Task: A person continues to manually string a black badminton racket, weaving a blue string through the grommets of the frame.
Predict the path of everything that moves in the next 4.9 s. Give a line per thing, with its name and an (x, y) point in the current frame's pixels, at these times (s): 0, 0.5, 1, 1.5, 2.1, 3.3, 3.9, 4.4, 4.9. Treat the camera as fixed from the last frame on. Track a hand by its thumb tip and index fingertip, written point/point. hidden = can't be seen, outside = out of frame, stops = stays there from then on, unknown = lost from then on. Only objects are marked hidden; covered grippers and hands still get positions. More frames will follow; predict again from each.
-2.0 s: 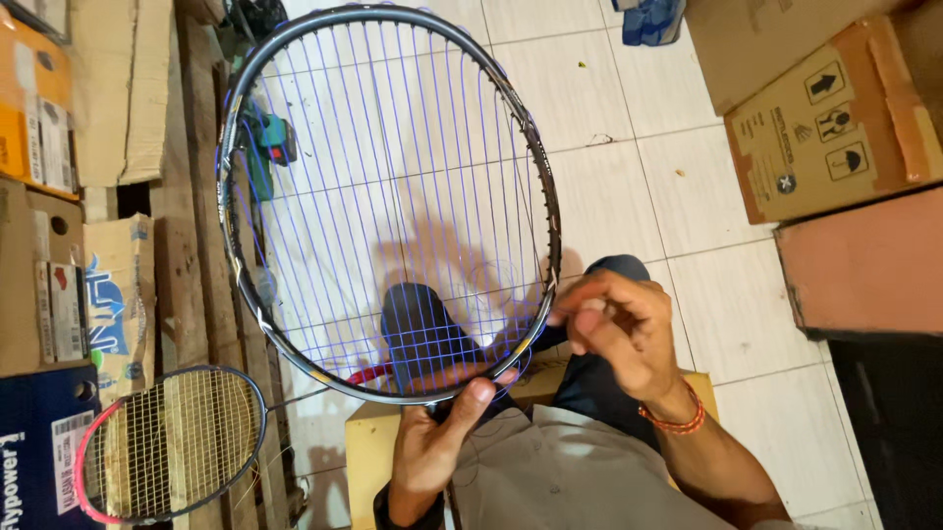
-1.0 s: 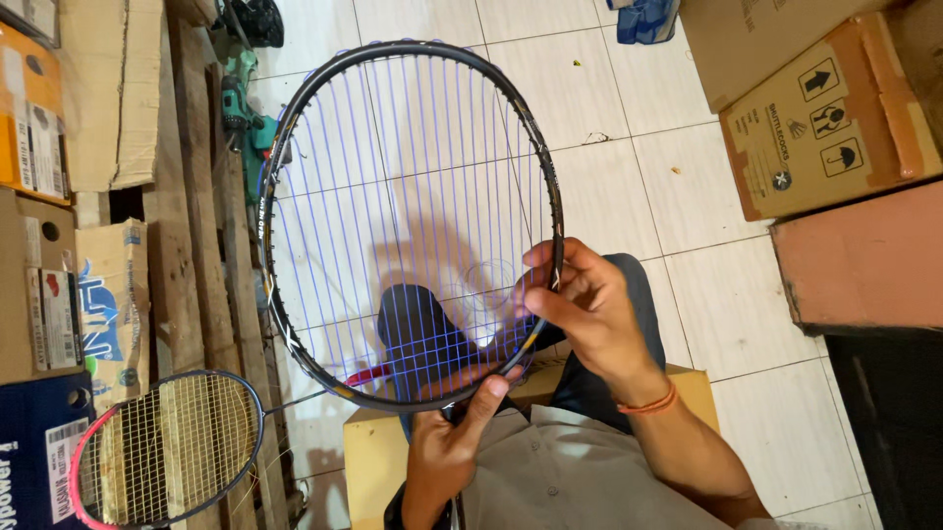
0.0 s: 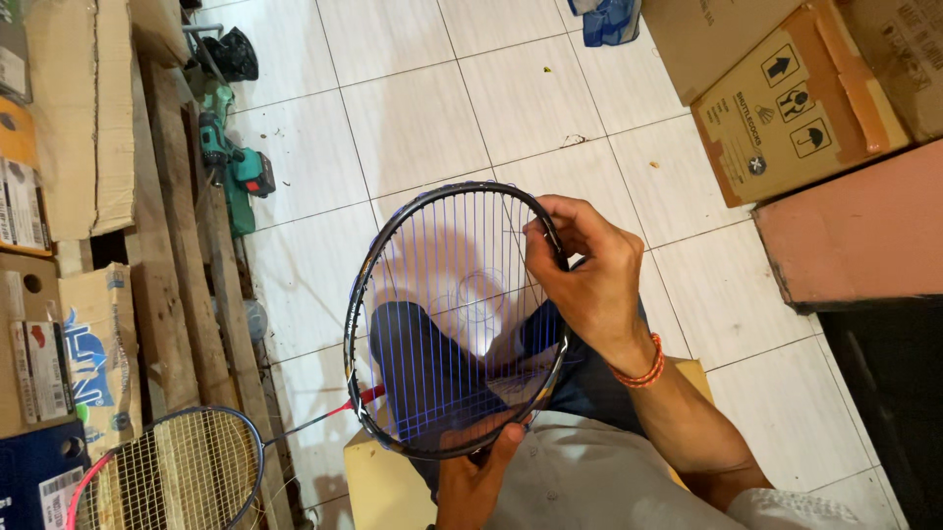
black badminton racket: (457, 324) (464, 334) (468, 322) (491, 336) (504, 335) (502, 345) (499, 347) (503, 358) (512, 368)
blue racket string: (479, 302) (483, 307) (483, 302) (486, 306) (500, 294) (490, 305) (485, 307) (485, 316) (496, 332)
left hand: (518, 425)/(528, 415) (517, 434)/(524, 426) (512, 417)/(525, 408) (431, 285)/(433, 226) (429, 285)/(467, 224) (453, 279)/(470, 239) (453, 280)/(458, 256) (457, 296)/(468, 284) (474, 310)/(482, 311)
right hand: (536, 228)/(536, 205) (528, 247)/(516, 209) (519, 232)/(514, 207) (554, 257)/(537, 217) (539, 253)/(542, 219) (513, 268)/(509, 230) (492, 261)/(473, 231) (494, 290)/(460, 252) (491, 316)/(464, 274)

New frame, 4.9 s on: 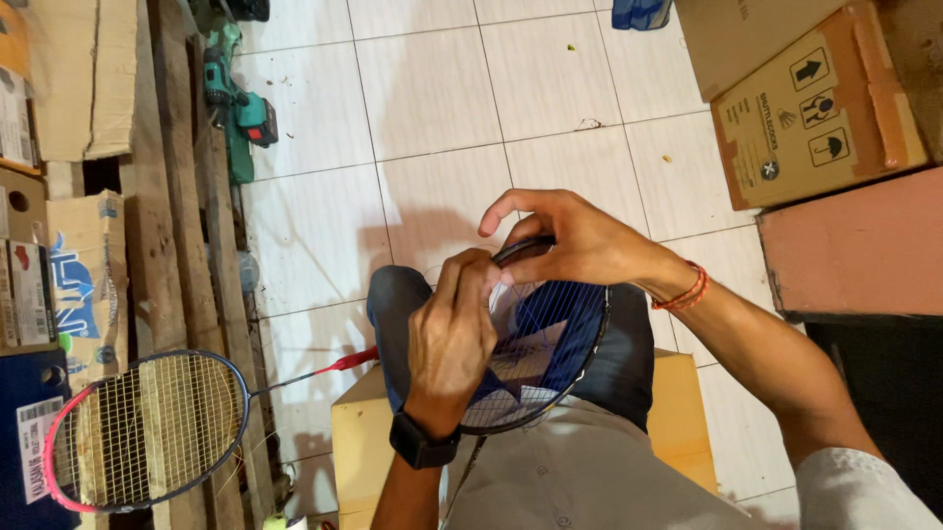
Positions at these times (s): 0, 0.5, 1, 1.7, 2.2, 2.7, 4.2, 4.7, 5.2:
black badminton racket: (522, 339) (510, 353) (510, 357) (528, 321) (529, 304) (537, 305) (545, 251) (589, 258) (583, 258)
blue racket string: (508, 300) (495, 319) (494, 328) (500, 293) (505, 281) (509, 278) (462, 301) (465, 324) (462, 325)
left hand: (488, 276)/(495, 277) (484, 304)/(492, 295) (476, 310)/(485, 313) (463, 289)/(474, 268) (474, 282)/(477, 260) (483, 274)/(499, 263) (434, 313)/(444, 284) (447, 324)/(450, 290) (448, 324)/(449, 290)
right hand: (506, 284)/(482, 237) (503, 306)/(479, 271) (497, 319)/(474, 274) (511, 267)/(475, 222) (521, 265)/(454, 217) (529, 247)/(449, 223) (455, 277)/(474, 274) (473, 316)/(488, 316) (472, 311)/(481, 314)

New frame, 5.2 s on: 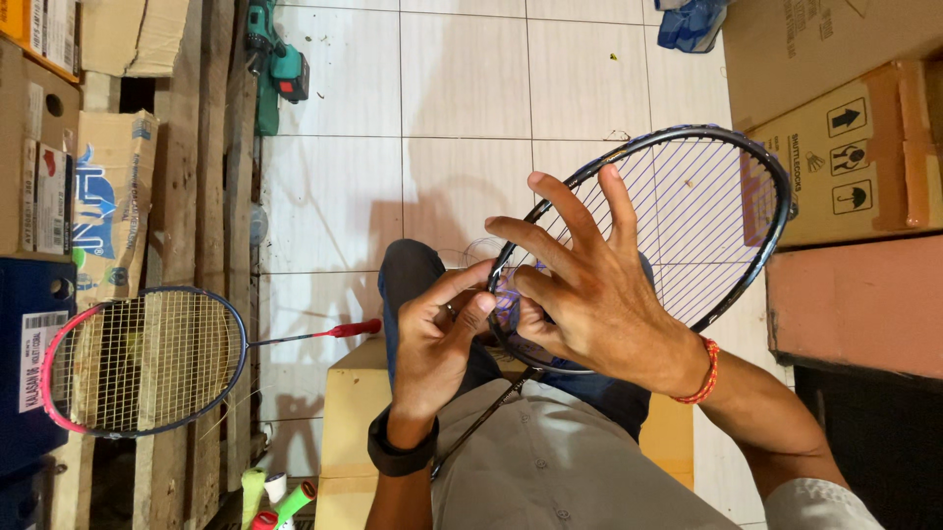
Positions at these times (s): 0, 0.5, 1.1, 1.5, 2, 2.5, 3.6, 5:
black badminton racket: (639, 253) (634, 247) (610, 211) (617, 174) (519, 89) (475, 95) (421, 81) (483, 90)
blue racket string: (507, 300) (504, 297) (493, 273) (559, 256) (486, 216) (462, 224) (428, 233) (455, 218)
left hand: (491, 297)/(494, 265) (489, 293)/(492, 261) (446, 281)/(475, 276) (557, 305)/(596, 344) (565, 282)/(574, 271) (537, 280)/(545, 262) (513, 286)/(528, 268) (533, 271)/(539, 253)
right hand: (525, 285)/(533, 291) (505, 283)/(528, 288) (504, 304)/(529, 302) (834, 308)/(789, 326) (653, 227)/(657, 269) (621, 208)/(631, 256) (567, 207)/(571, 234) (629, 174)/(600, 213)

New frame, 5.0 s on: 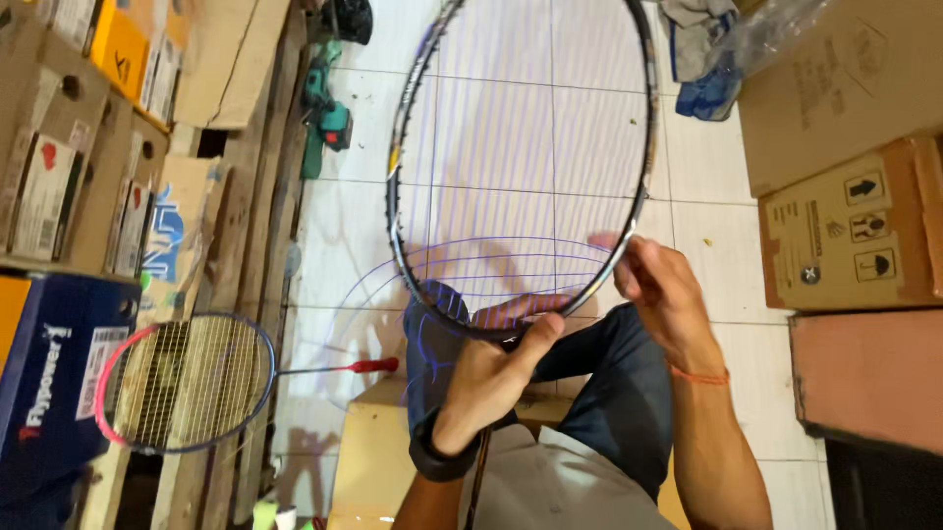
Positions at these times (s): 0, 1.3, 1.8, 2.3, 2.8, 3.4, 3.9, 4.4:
black badminton racket: (520, 159) (526, 168) (537, 163) (580, 174) (592, 170) (561, 168) (581, 181) (536, 170)
blue racket string: (486, 265) (496, 273) (511, 275) (533, 289) (554, 277) (534, 274) (545, 286) (521, 266)
left hand: (558, 317)/(564, 301) (560, 321)/(564, 302) (566, 316)/(565, 306) (595, 328)/(603, 303) (513, 305)/(435, 276) (481, 303)/(455, 293) (521, 321)/(483, 311) (557, 326)/(558, 313)
right hand: (648, 235)/(620, 268) (626, 261)/(646, 300) (632, 253)/(599, 244) (637, 272)/(619, 310) (650, 265)/(630, 310) (662, 278)/(633, 307) (605, 286)/(617, 327) (618, 287)/(629, 330)

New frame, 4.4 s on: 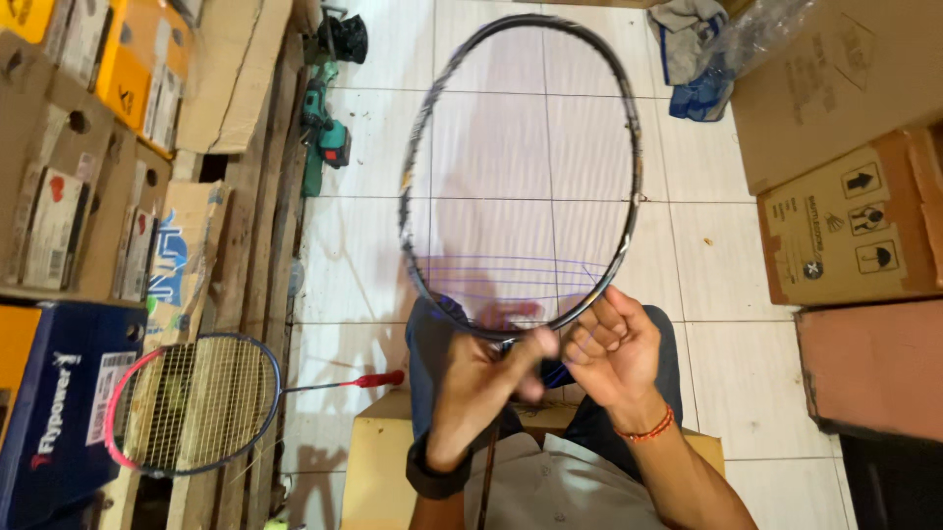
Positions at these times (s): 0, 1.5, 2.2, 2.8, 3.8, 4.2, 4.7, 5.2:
black badminton racket: (522, 183) (469, 218) (484, 223) (461, 239) (525, 325) (558, 328) (568, 336) (570, 339)
blue racket string: (513, 277) (524, 325) (541, 328) (522, 328) (551, 307) (563, 306) stops
left hand: (547, 335)/(549, 322) (537, 397)/(555, 394) (549, 394)/(568, 394) (525, 394)/(549, 388) (419, 449)/(401, 384) (486, 265)/(534, 208) (488, 279)/(534, 229) (479, 306)/(535, 235)
right hand: (609, 293)/(622, 336) (622, 331)/(615, 332) (624, 334)/(612, 327) (582, 318)/(587, 293) (620, 305)/(618, 254) (639, 293)/(641, 258) (637, 287)/(636, 254) (617, 271)/(631, 246)

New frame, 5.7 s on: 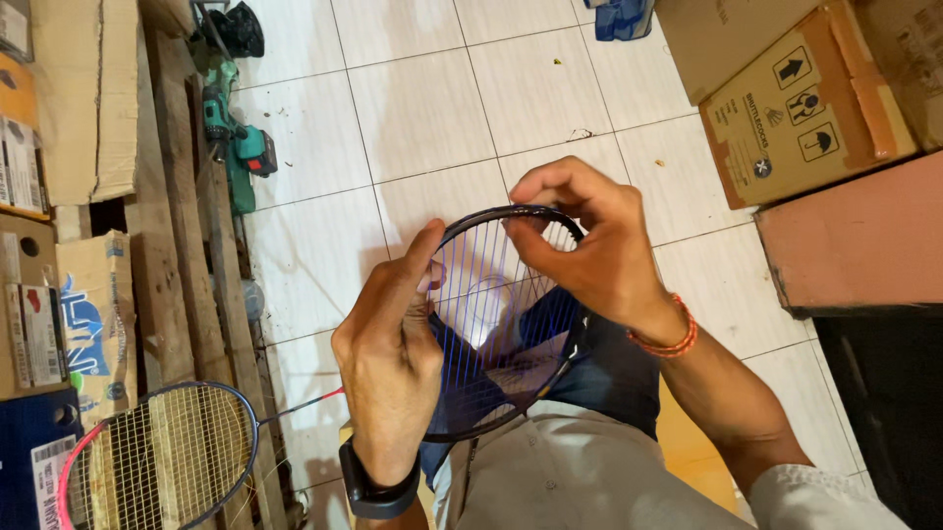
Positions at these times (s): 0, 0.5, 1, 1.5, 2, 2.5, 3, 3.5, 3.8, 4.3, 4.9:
black badminton racket: (489, 327) (494, 333) (490, 328) (504, 338) (498, 340) (502, 340) (502, 345) (501, 350) (482, 354) (477, 352) (504, 298)
blue racket string: (480, 291) (473, 298) (470, 293) (496, 300) (480, 303) (486, 307) (475, 310) (474, 321) (443, 315) (426, 319) (437, 346)
left hand: (399, 312)/(435, 228) (396, 338)/(433, 236) (425, 273)/(432, 234) (476, 278)/(485, 270) (450, 291)/(455, 253) (467, 293)/(480, 279) (442, 300)/(444, 264) (452, 309)/(469, 301) (411, 313)/(420, 314) (392, 319)/(402, 314) (421, 345)/(425, 325)
right hand: (510, 225)/(519, 200) (490, 248)/(491, 216) (482, 260)/(470, 213) (495, 275)/(480, 238) (481, 278)/(458, 241) (486, 295)/(447, 251) (475, 293)/(444, 252) (468, 302)/(431, 272) (436, 327)/(428, 306) (421, 316)/(429, 316) (440, 352)/(461, 349)

